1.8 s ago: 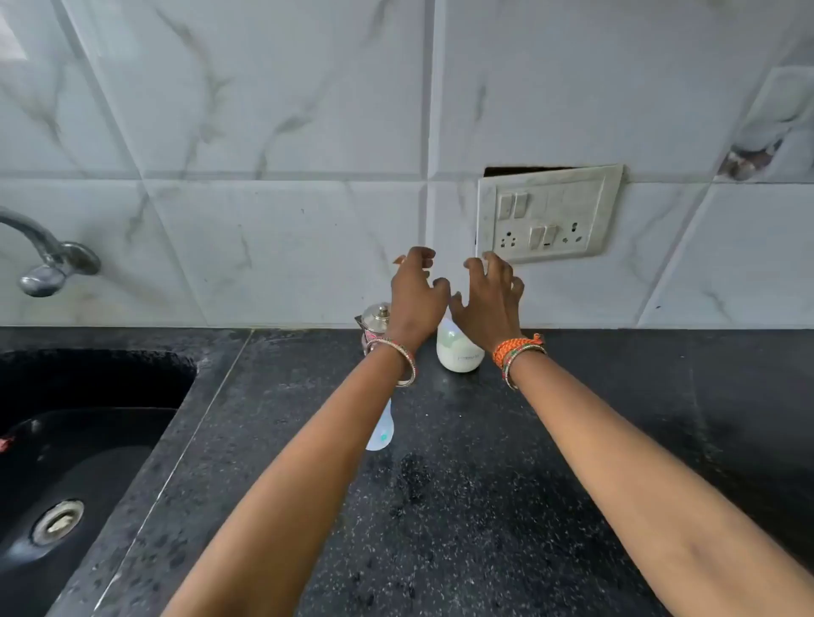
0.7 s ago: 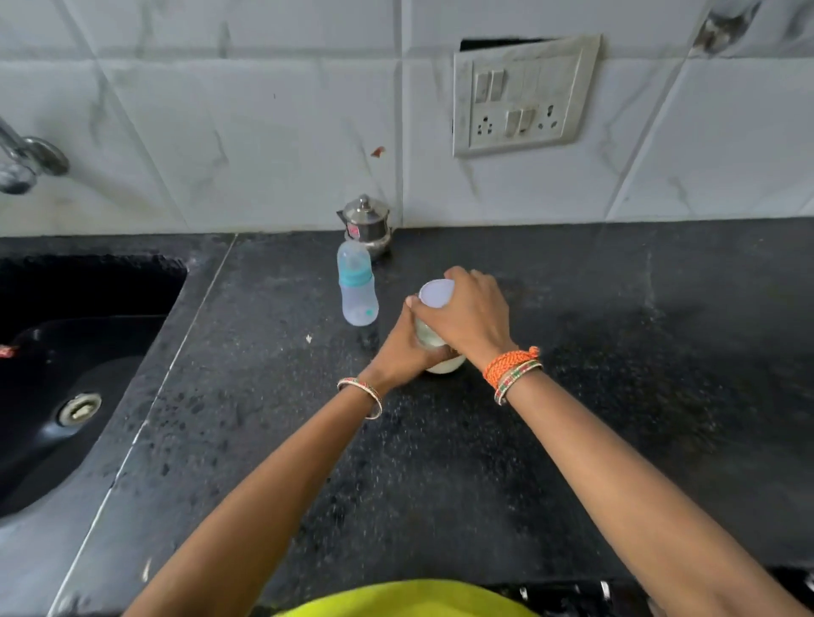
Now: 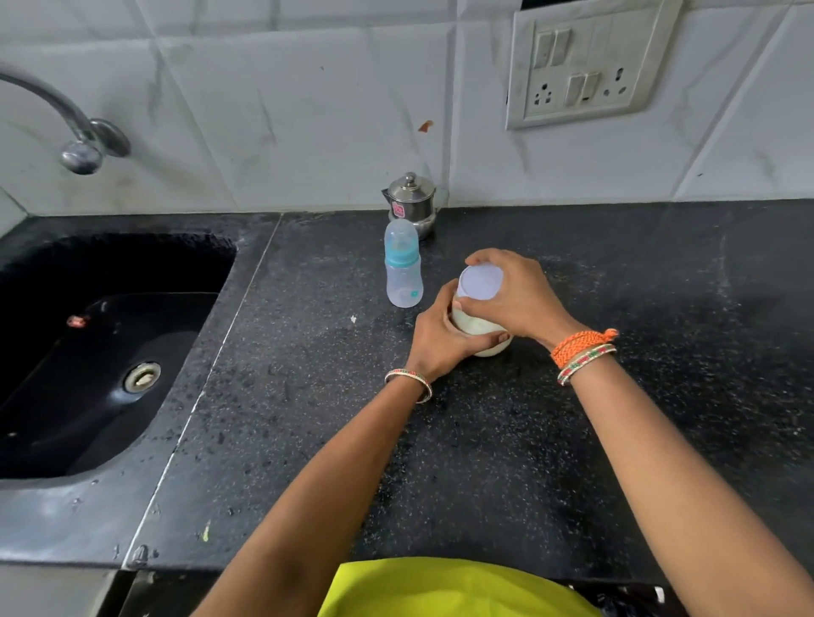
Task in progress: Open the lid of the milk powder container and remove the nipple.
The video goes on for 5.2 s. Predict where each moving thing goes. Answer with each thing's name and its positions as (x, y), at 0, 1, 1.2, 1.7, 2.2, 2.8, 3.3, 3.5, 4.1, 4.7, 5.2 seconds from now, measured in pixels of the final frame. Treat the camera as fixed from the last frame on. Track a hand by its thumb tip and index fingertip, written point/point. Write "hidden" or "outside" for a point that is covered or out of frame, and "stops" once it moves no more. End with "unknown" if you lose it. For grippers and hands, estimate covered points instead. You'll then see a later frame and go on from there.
clear milk powder jar: (482, 326) (484, 327) (485, 328) (491, 345) (487, 336) (492, 327) (492, 325) (491, 324) (491, 297) (502, 279) (502, 279)
round lavender jar lid: (481, 282) (487, 283) (486, 285) (469, 278) (483, 296) (480, 293) (494, 289) (484, 288) (525, 290) (482, 351) (479, 354)
left hand: (508, 336)/(472, 279) (509, 335)/(476, 283) (505, 335)/(476, 281) (520, 330)/(477, 289) (507, 333)/(485, 287) (512, 331)/(481, 278) (510, 331)/(479, 276) (510, 333)/(480, 278) (503, 325)/(469, 259) (446, 319)/(458, 285) (396, 347)/(415, 340)
right hand: (456, 303)/(467, 261) (462, 308)/(483, 272) (467, 311)/(476, 276) (445, 281)/(485, 263) (483, 317)/(459, 285) (509, 283)/(504, 266) (458, 304)/(457, 250) (465, 310)/(478, 273) (492, 297)/(530, 262) (489, 361)/(495, 339) (505, 370)/(503, 343)

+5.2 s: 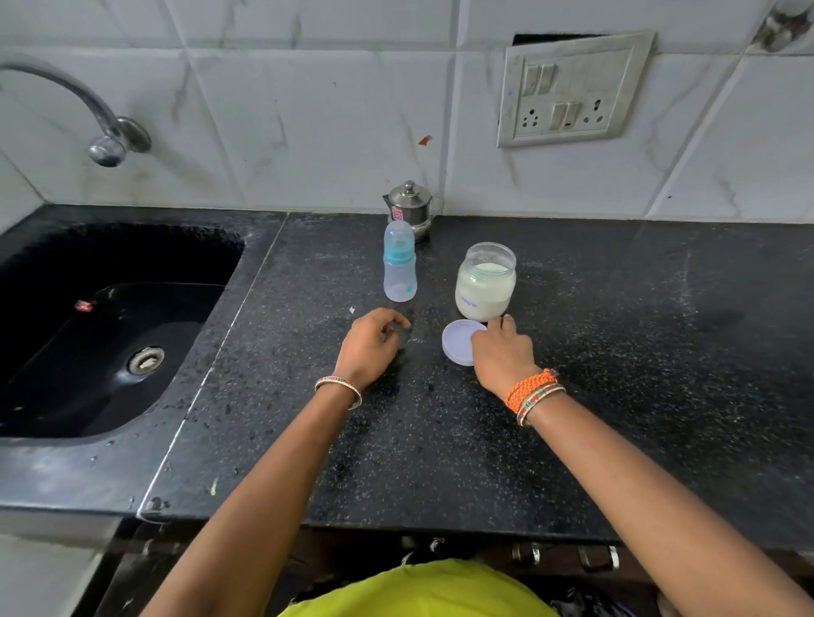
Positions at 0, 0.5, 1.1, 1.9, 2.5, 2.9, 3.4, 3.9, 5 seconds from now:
translucent baby bottle: (399, 279) (399, 279) (387, 298) (359, 326) (339, 319) (345, 315) (356, 312) (354, 324) (363, 278)
clear dome bottle cap: (399, 235) (399, 235) (387, 247) (389, 272) (386, 256) (388, 283) hidden hidden (395, 281)
bottle nipple with teal ring: (399, 253) (399, 253) (382, 272) (369, 294) (338, 277) (338, 274) (359, 267) (377, 287) (349, 226)
left hand: (390, 334)/(408, 328) (376, 309)/(381, 287) (407, 279)/(393, 263) (393, 309)/(380, 292) (360, 284)/(347, 285) (359, 289)/(343, 273) (376, 302)/(361, 273) (379, 318)/(379, 297) (390, 280)/(391, 264)
right hand: (487, 359)/(486, 335) (458, 310)/(462, 305) (368, 250)/(386, 243) (373, 270)/(390, 249) (379, 256)/(391, 240) (393, 293)/(387, 269) (340, 277)/(369, 272) (359, 287)/(370, 277) (389, 226)/(370, 235)

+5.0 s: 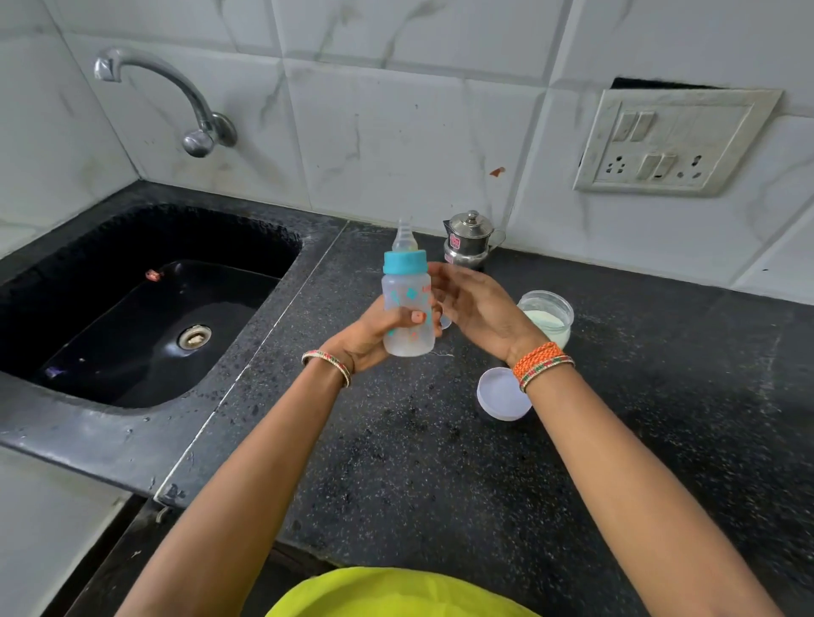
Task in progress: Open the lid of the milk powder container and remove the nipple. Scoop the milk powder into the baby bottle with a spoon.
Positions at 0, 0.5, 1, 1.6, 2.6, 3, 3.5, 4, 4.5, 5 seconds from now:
translucent baby bottle: (408, 314) (429, 319) (392, 322) (398, 335) stops
bottle nipple with teal ring: (404, 258) (438, 263) (451, 311) (448, 343) (450, 347) stops
left hand: (436, 324)/(439, 302) (453, 328)/(456, 312) (417, 331)/(397, 300) (411, 335)/(379, 285) (522, 341)/(521, 300) (533, 343)/(523, 301) (530, 345)/(520, 301) (525, 346)/(518, 304) (521, 344)/(515, 305) (513, 338)/(510, 307)
right hand: (445, 265)/(423, 269) (415, 271)/(425, 259) (430, 316)/(451, 309) (439, 350)/(453, 323) (568, 293)/(566, 293) (553, 304)/(552, 305) (561, 311)/(565, 319) (585, 314)/(580, 318) stops

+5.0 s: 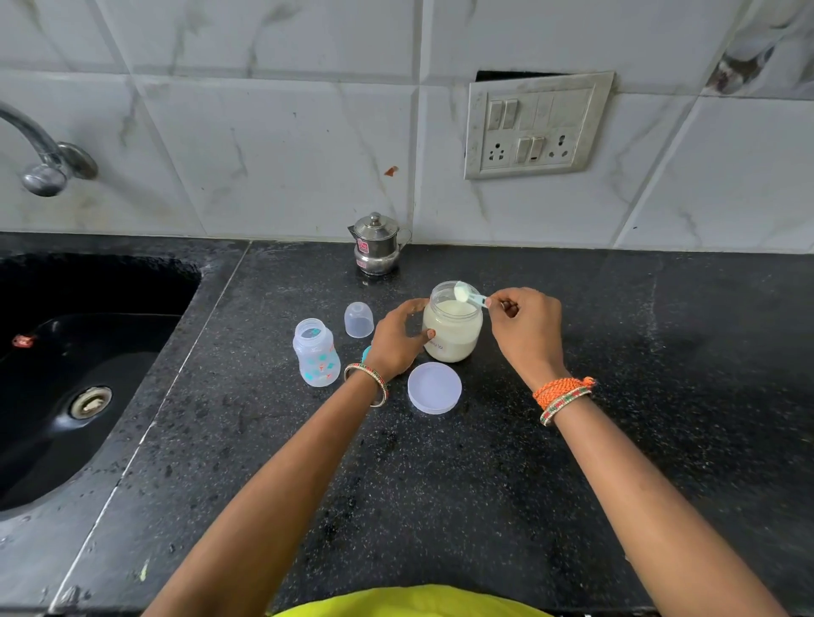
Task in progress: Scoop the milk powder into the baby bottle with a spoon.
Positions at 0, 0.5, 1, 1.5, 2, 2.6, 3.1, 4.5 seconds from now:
small pale blue scoop: (469, 295) (468, 289) (354, 301) (326, 320) (324, 313) (326, 311) (328, 314) (459, 291)
left hand: (432, 332)/(424, 302) (413, 318)/(414, 289) (266, 338)/(262, 296) (330, 367)/(302, 332) (331, 347)/(309, 324) (332, 346)/(308, 323) (333, 351)/(310, 329) (338, 325)/(337, 313)
right hand: (491, 298)/(487, 302) (495, 297)/(492, 297) (380, 303)/(376, 307) (344, 314)/(342, 316) (348, 316)/(338, 316) (341, 315)/(336, 312) (348, 317)/(341, 313) (488, 291)/(486, 281)

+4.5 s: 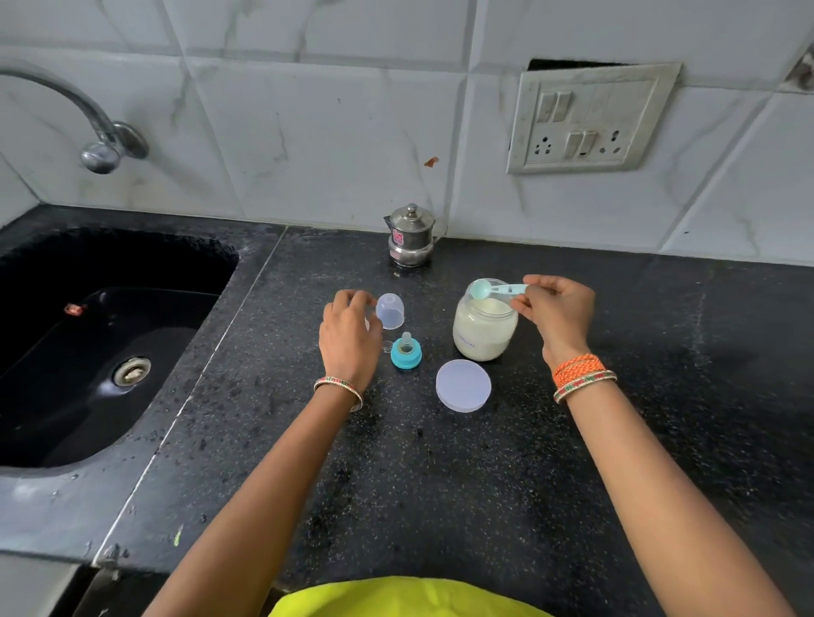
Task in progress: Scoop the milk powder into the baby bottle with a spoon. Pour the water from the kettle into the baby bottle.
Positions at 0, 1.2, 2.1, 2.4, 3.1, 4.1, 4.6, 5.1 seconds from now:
translucent baby bottle: hidden (355, 345) (355, 345) (355, 345) (361, 350) (358, 301) (360, 305) (355, 309)
small pale blue scoop: (493, 289) (481, 308) (491, 323) (491, 323) hidden hidden hidden hidden
small steel kettle: (411, 235) (411, 235) (412, 231) (412, 236) (410, 272) (419, 267) stops
left hand: (370, 316)/(370, 304) (474, 326)/(466, 290) (356, 229)/(362, 211) (349, 246)/(357, 231) (374, 363)/(357, 330) (374, 309)/(350, 278) (378, 317)/(355, 284) (371, 318)/(349, 287)
right hand: (527, 292)/(525, 281) (505, 308)/(507, 310) (420, 239)/(439, 226) (421, 251)/(442, 240) (432, 266)/(457, 258) (427, 244)/(442, 225) (423, 239)/(437, 221) (420, 231)/(435, 215)

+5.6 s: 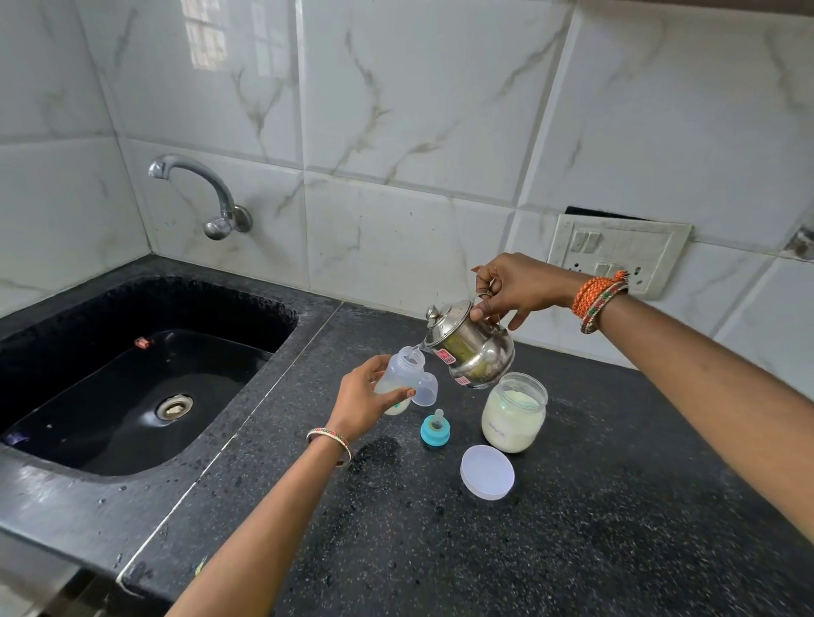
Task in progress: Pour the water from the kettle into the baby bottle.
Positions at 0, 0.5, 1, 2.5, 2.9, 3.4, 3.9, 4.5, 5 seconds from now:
translucent baby bottle: (399, 380) (401, 383) (400, 385) (399, 387) (399, 388) (399, 392) (400, 390) (395, 383) (384, 410)
small steel kettle: (471, 345) (474, 339) (475, 338) (476, 335) (477, 333) (477, 334) (472, 340) (453, 354) (465, 348)
left hand: (415, 391)/(398, 361) (416, 394)/(400, 364) (413, 397)/(399, 365) (413, 399)/(400, 368) (414, 400)/(399, 369) (413, 404)/(399, 373) (414, 402)/(399, 370) (409, 389)/(388, 365) (368, 374)/(363, 364)
right hand: (472, 318)/(486, 306) (474, 311)/(488, 300) (475, 310)/(489, 299) (476, 308)/(488, 295) (477, 307)/(486, 292) (476, 308)/(487, 292) (476, 314)/(485, 299) (477, 333)/(487, 326) (491, 334)/(498, 326)

